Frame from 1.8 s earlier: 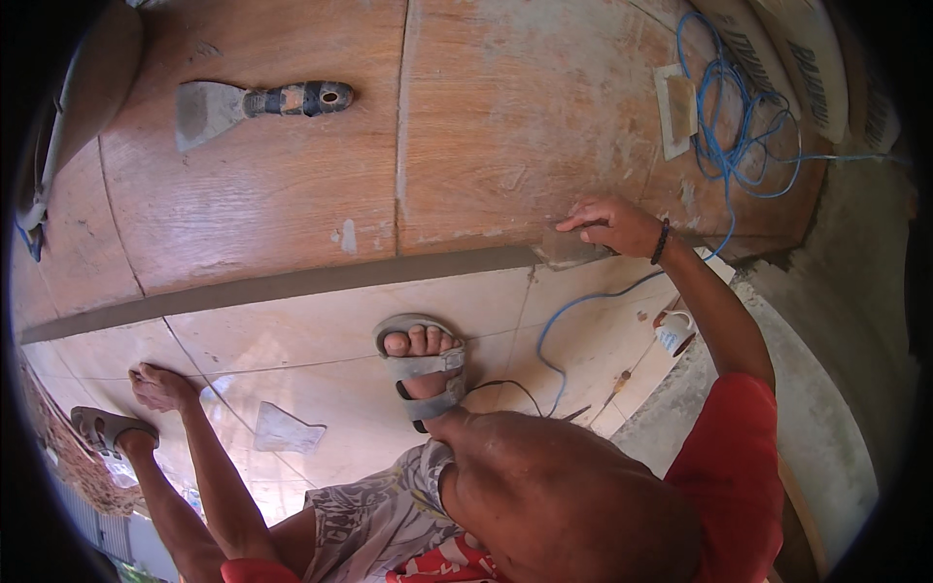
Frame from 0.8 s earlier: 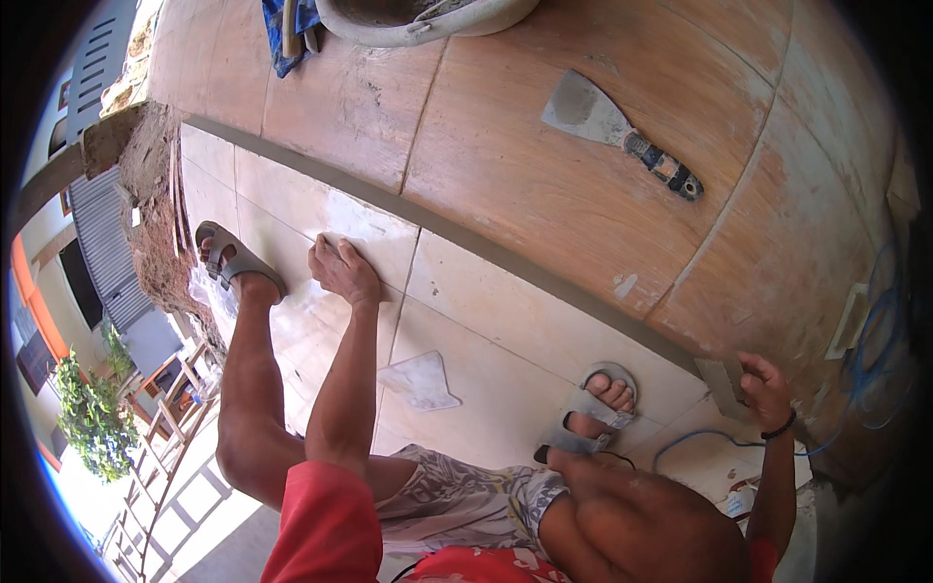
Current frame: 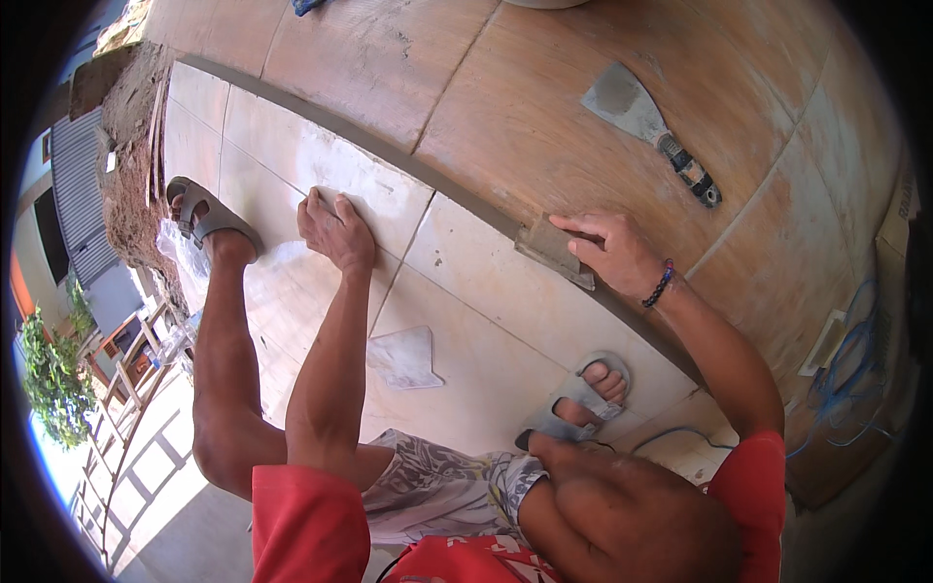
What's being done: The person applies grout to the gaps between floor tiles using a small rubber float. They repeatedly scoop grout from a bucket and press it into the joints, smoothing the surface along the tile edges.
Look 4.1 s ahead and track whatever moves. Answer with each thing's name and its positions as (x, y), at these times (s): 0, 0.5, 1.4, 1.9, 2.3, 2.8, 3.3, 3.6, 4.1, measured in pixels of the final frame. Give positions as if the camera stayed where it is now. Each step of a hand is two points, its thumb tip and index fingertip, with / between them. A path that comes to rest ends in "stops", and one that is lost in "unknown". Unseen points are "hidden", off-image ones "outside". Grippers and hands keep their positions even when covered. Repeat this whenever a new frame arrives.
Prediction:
small cement-covered hand float: (553, 246) (668, 308) (672, 322) (547, 232) (659, 329) (701, 362) (581, 227) (468, 150) (426, 162)
right hand: (581, 246)/(562, 220) (685, 306)/(673, 279) (693, 323)/(680, 298) (570, 226)/(550, 208) (682, 331)/(667, 310) (723, 353)/(711, 334) (599, 203)/(577, 187) (484, 129)/(469, 122) (448, 149)/(434, 135)

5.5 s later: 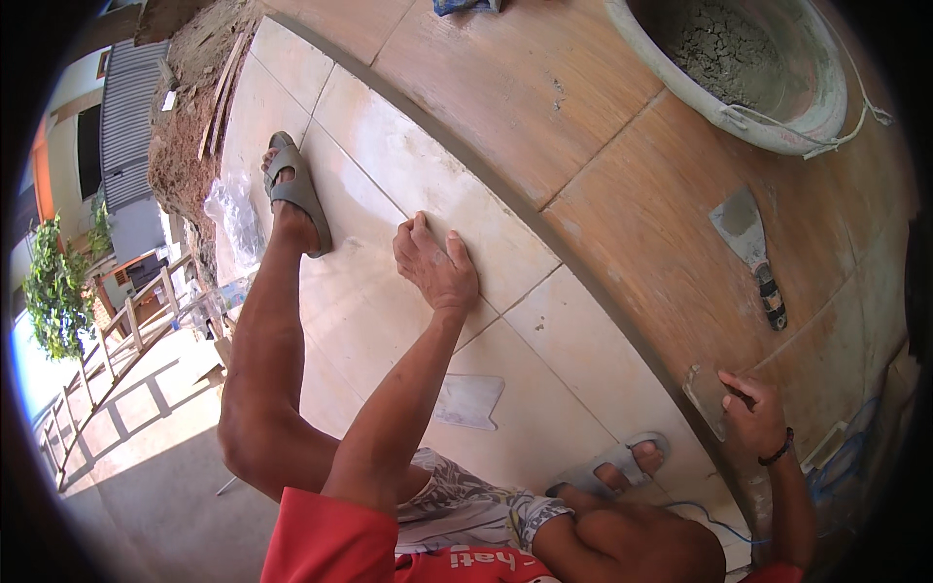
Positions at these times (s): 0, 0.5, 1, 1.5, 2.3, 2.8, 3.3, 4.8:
small cement-covered hand float: (709, 398) (457, 128) (580, 259) (702, 340) (490, 133) (636, 316) (709, 447) (735, 440)
left hand: (451, 238)/(417, 216) (458, 240)/(422, 218) (459, 239)/(421, 217) (461, 235)/(422, 213) (470, 232)/(429, 211) (458, 231)/(423, 212) (446, 227)/(413, 210) (331, 435)/(324, 368)
right hand: (726, 395)/(718, 368) (475, 119)/(463, 102) (605, 260)/(594, 232) (712, 347)/(708, 316) (494, 125)/(489, 106) (653, 320)/(648, 292) (720, 454)/(722, 428) (756, 449)/(756, 416)

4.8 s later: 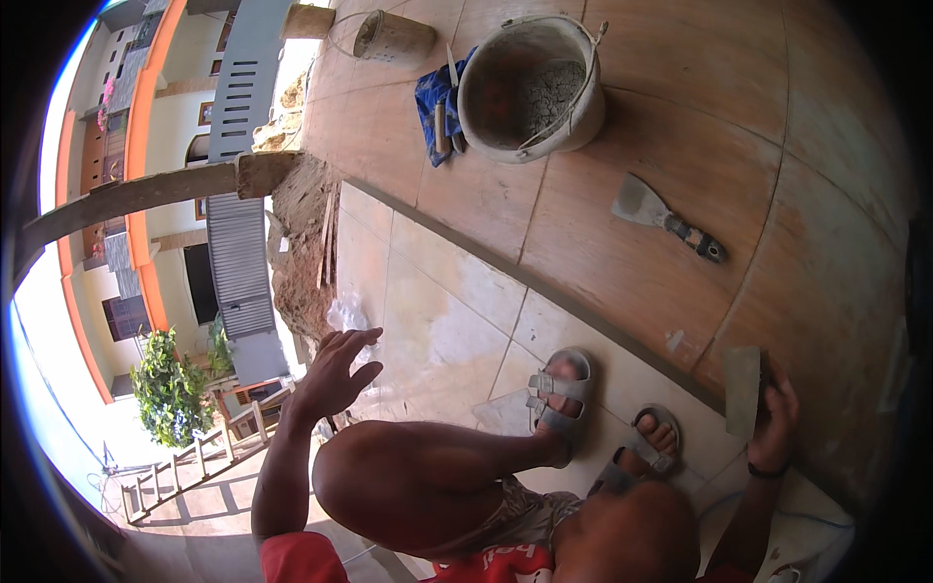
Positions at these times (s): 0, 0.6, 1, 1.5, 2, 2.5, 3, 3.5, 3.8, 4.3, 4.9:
small cement-covered hand float: (745, 391) (736, 395) (727, 413) (746, 396) (433, 195) (405, 196) (457, 236) (422, 205) (465, 239) (696, 382) (735, 433)
left hand: (375, 367)/(375, 333) (442, 349)/(444, 331) (439, 288)/(427, 277) (408, 246)/(399, 246) (413, 244)/(402, 246) (417, 245)/(406, 246) (417, 243)/(406, 246) (412, 243)/(402, 245) (412, 245)/(401, 247) (410, 241)/(401, 242) (504, 233)/(512, 220)
right hand: (773, 391)/(765, 359) (763, 394)/(750, 368) (736, 438)/(752, 398) (752, 381)/(756, 364) (433, 185)/(437, 181) (403, 189)/(405, 181) (461, 229)/(463, 222) (423, 198)/(422, 190) (469, 233)/(467, 226) (709, 384)/(706, 362) (744, 452)/(750, 415)

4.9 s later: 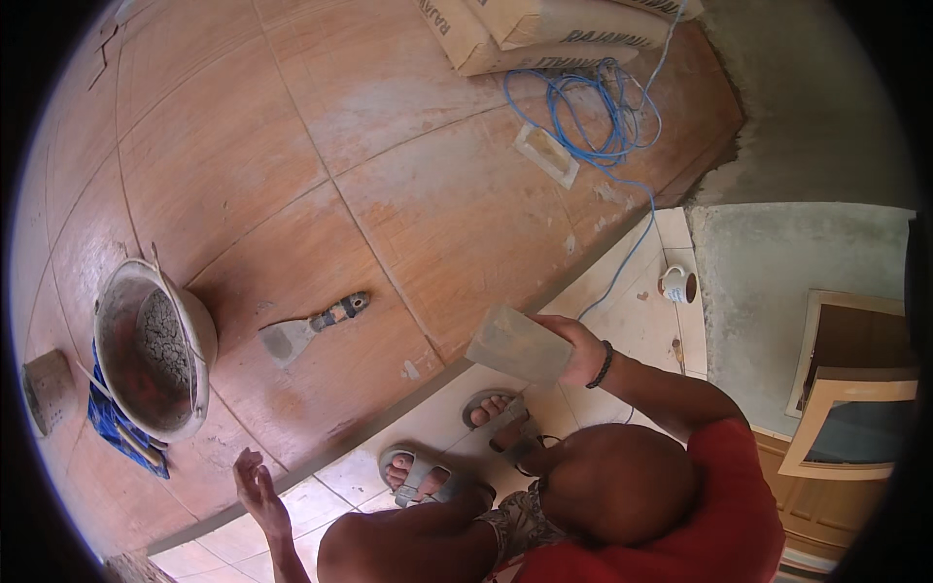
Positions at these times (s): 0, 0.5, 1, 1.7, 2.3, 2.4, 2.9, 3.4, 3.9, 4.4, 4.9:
small cement-covered hand float: (519, 345) (579, 335) (570, 269) (616, 222) (638, 207) (637, 208) (638, 217) (607, 246) (601, 237) (623, 235) (539, 307)
left hand: (259, 466)/(250, 451) (558, 341)/(565, 309) (572, 260)/(557, 255) (617, 214)/(609, 203) (639, 196)/(633, 189) (638, 200)/(631, 193) (639, 209)/(632, 200) (606, 240)/(601, 228) (598, 231)/(592, 221) (624, 234)/(616, 227) (532, 307)/(532, 289)
right hand: (539, 341)/(510, 327) (599, 329)/(572, 329) (634, 279)/(635, 268) (626, 276)/(628, 269) (625, 279)/(626, 271) (625, 278)/(626, 270) stops

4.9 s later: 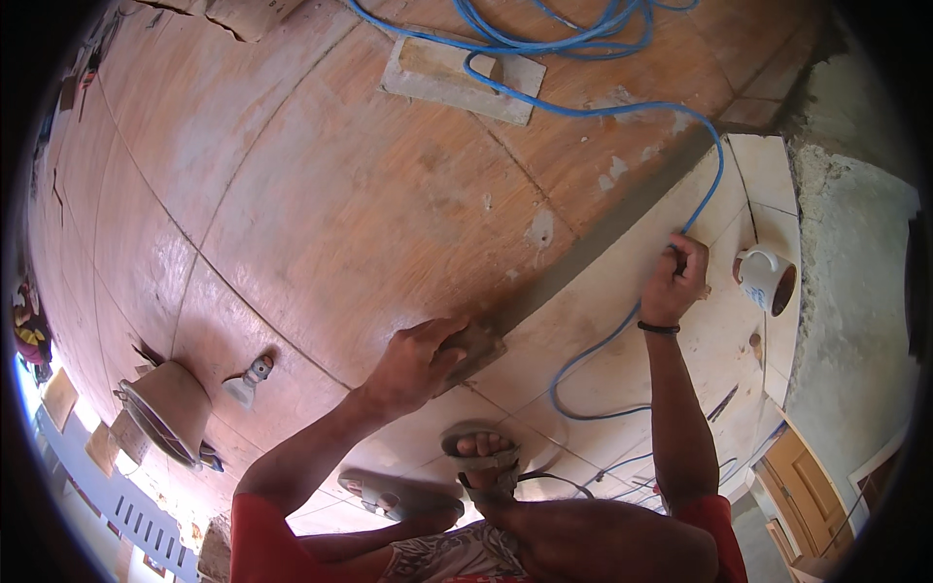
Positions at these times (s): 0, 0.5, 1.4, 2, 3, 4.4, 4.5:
small cement-covered hand float: (469, 350) (612, 208) (372, 383) (643, 186) (598, 242) (578, 249) (590, 225)
left hand: (455, 353)/(462, 318) (603, 208)/(598, 178) (358, 393)/(360, 360) (630, 177)/(618, 150) (586, 237)/(584, 205) (574, 239)/(567, 210) (585, 228)/(576, 204)
right hand: (673, 254)/(670, 239) (676, 246)/(676, 233) (673, 249)/(673, 239) (674, 263)/(679, 256) (667, 264)/(669, 255) stops

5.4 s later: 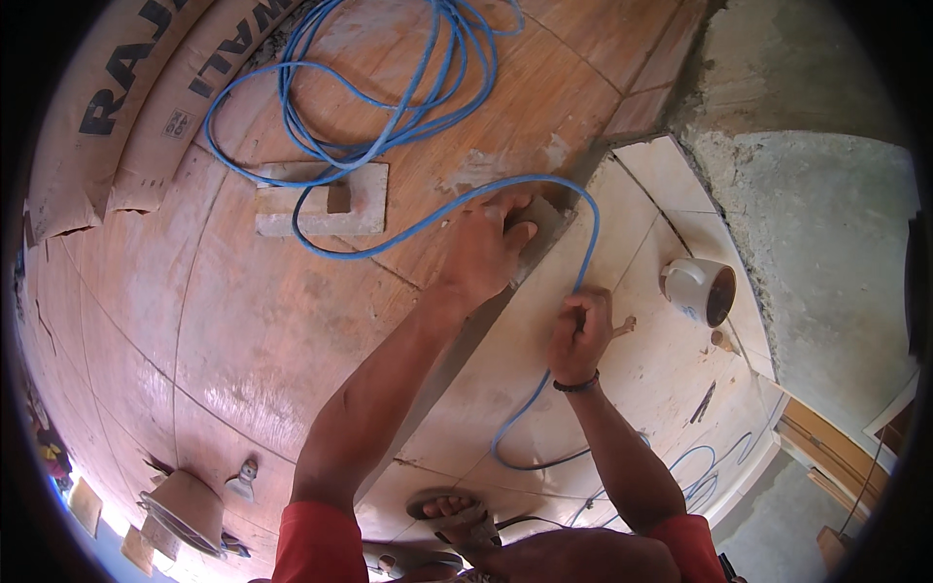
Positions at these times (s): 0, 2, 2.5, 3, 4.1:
small cement-covered hand float: (539, 229) (390, 414) (464, 345) (352, 503) (344, 507)
left hand: (524, 224)/(514, 197) (375, 419)/(370, 391) (457, 350)/(452, 320) (345, 505)/(344, 485) (338, 510)/(337, 495)
right hand: (579, 308)/(571, 301) (588, 299)/(586, 289) (593, 282)/(592, 269) (600, 277)/(598, 262) (612, 259)/(612, 244)

